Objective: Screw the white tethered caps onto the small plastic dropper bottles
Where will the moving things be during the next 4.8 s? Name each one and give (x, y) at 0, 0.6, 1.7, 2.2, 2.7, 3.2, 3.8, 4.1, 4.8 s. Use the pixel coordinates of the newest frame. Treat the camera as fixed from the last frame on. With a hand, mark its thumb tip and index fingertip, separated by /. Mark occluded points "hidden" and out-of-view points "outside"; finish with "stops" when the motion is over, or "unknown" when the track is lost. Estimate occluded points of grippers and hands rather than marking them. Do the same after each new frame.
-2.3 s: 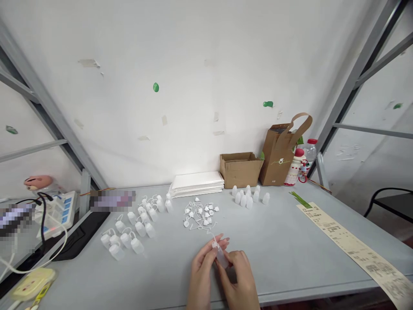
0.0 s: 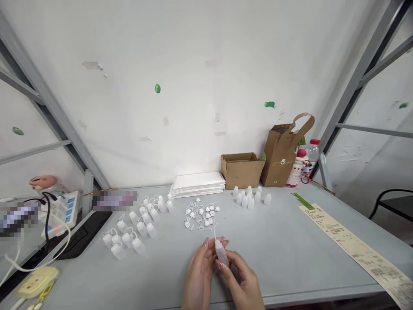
left hand: (208, 241)/(220, 239) (220, 245)/(224, 244) (218, 251)/(223, 239) (216, 249)/(224, 239) (214, 248)/(222, 239) (214, 247)/(221, 242) (213, 245)/(223, 242) (208, 236)/(212, 231) (202, 225)/(209, 225)
right hand: (221, 262)/(217, 256) (222, 263)/(218, 257) (221, 263)/(219, 259) (220, 262)/(219, 261) (219, 262)/(219, 261) (219, 263)/(218, 264) (222, 263)/(218, 255) (225, 258)/(222, 253) (224, 259)/(222, 255)

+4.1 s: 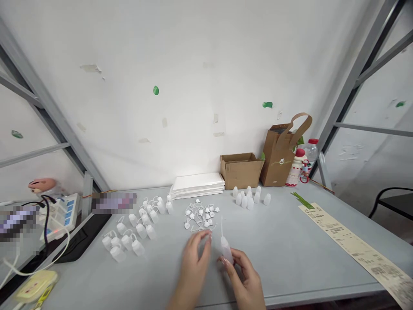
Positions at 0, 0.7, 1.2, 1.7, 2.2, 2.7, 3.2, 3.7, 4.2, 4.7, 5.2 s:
small translucent dropper bottle: (226, 251) (225, 251) (227, 252) (221, 261) (220, 259) (219, 254) (222, 255) (219, 255) stops
white needle-tip cap: hidden hidden (203, 225) (213, 241) (214, 244) (212, 243) (213, 246) (208, 245) stops
left hand: (207, 236)/(212, 232) (202, 225)/(209, 226) (203, 224)/(206, 223) (217, 241)/(215, 239) (216, 242)/(216, 245) (213, 241)/(216, 239) (214, 243)/(217, 241) (210, 241)/(212, 242) (210, 242)/(212, 242) (208, 241)/(210, 240) (209, 243)/(211, 244)
right hand: (225, 259)/(222, 253) (224, 259)/(222, 255) (224, 259)/(224, 255) (217, 264)/(219, 265) (218, 263)/(219, 263) (220, 257)/(213, 254) (222, 258)/(219, 256) (218, 263)/(217, 254) (220, 258)/(216, 253) (218, 261)/(216, 255) (218, 261)/(213, 258)

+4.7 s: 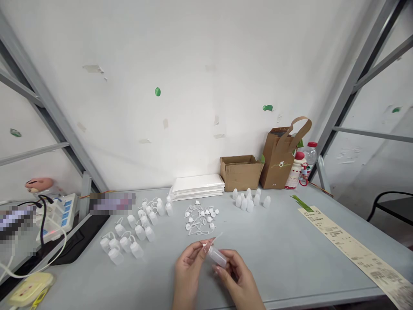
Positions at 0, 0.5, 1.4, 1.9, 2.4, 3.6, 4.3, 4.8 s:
small translucent dropper bottle: (217, 257) (218, 257) (222, 258) (219, 263) (221, 260) (216, 267) stops
white needle-tip cap: (206, 246) (206, 248) (212, 249) (208, 252) (212, 249) (206, 257) stops
left hand: (208, 244)/(210, 243) (209, 246)/(211, 247) (214, 261)/(213, 273) (212, 250)/(213, 250) (198, 239)/(205, 235) (199, 240)/(204, 237) (203, 244)/(209, 245) (200, 241)/(205, 241)
right hand: (218, 264)/(216, 258) (218, 264)/(213, 261) (221, 264)/(218, 264) (217, 268)/(215, 266) (219, 266)/(217, 266) (214, 273)/(212, 272) stops

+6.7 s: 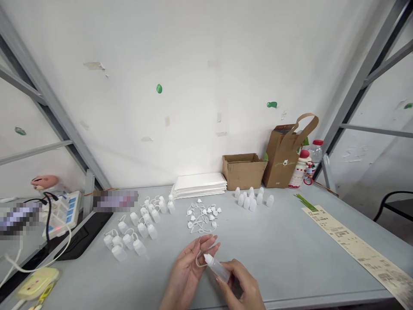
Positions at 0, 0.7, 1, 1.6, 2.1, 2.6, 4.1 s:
small translucent dropper bottle: (218, 269) (218, 270) (219, 268) (221, 265) (212, 258) (167, 215) (166, 218)
white needle-tip cap: (208, 258) (208, 260) (209, 258) (211, 253) (205, 251) (166, 210) (164, 214)
left hand: (200, 240)/(208, 237) (202, 240)/(211, 242) (206, 241)/(214, 241) (215, 254)/(216, 242) (200, 255)/(204, 242) (168, 251)/(171, 239) (203, 250)/(206, 245)
right hand: (218, 276)/(215, 273) (217, 276)/(216, 278) (219, 274)/(217, 277) (221, 272)/(216, 270) (216, 261)/(213, 258) (166, 222)/(172, 222) (253, 206)/(256, 203)

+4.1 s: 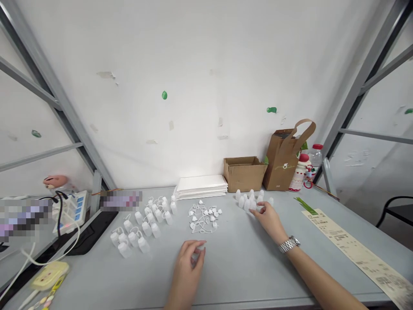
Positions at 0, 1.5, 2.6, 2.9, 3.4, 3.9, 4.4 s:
small translucent dropper bottle: (253, 206) (217, 255) (221, 256) (221, 259) (222, 260) (221, 258) (223, 257)
thin white tether strap: hidden hidden (211, 267) (211, 271) (215, 266) (215, 269) (222, 265)
left hand: (203, 249)/(207, 244) (212, 245)/(216, 241) (217, 245)/(219, 244) (219, 244)/(220, 246) (221, 246)/(227, 251) (218, 240)/(225, 246) (221, 240)/(227, 244)
right hand: (253, 207)/(256, 205) (217, 261)/(214, 253) (220, 259)/(217, 258) (219, 263)/(217, 261) (221, 261)/(216, 264) (220, 262)/(218, 262) (225, 256)/(217, 261)

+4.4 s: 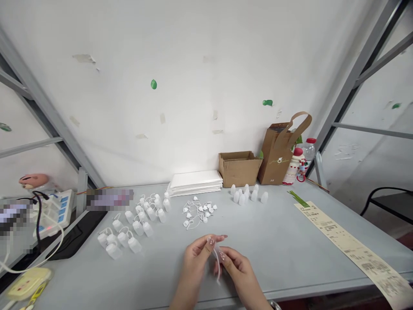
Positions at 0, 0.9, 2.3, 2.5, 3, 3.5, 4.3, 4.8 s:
thin white tether strap: (217, 263) (217, 251) (220, 239) (224, 236) (226, 239) (228, 234) (225, 235) (224, 236)
left hand: (217, 237)/(222, 241) (211, 237)/(217, 240) (213, 239)/(220, 240) (216, 239)/(221, 237) (216, 239)/(220, 241) (192, 229)/(191, 216) (188, 231)/(195, 221) (187, 227)/(189, 219)

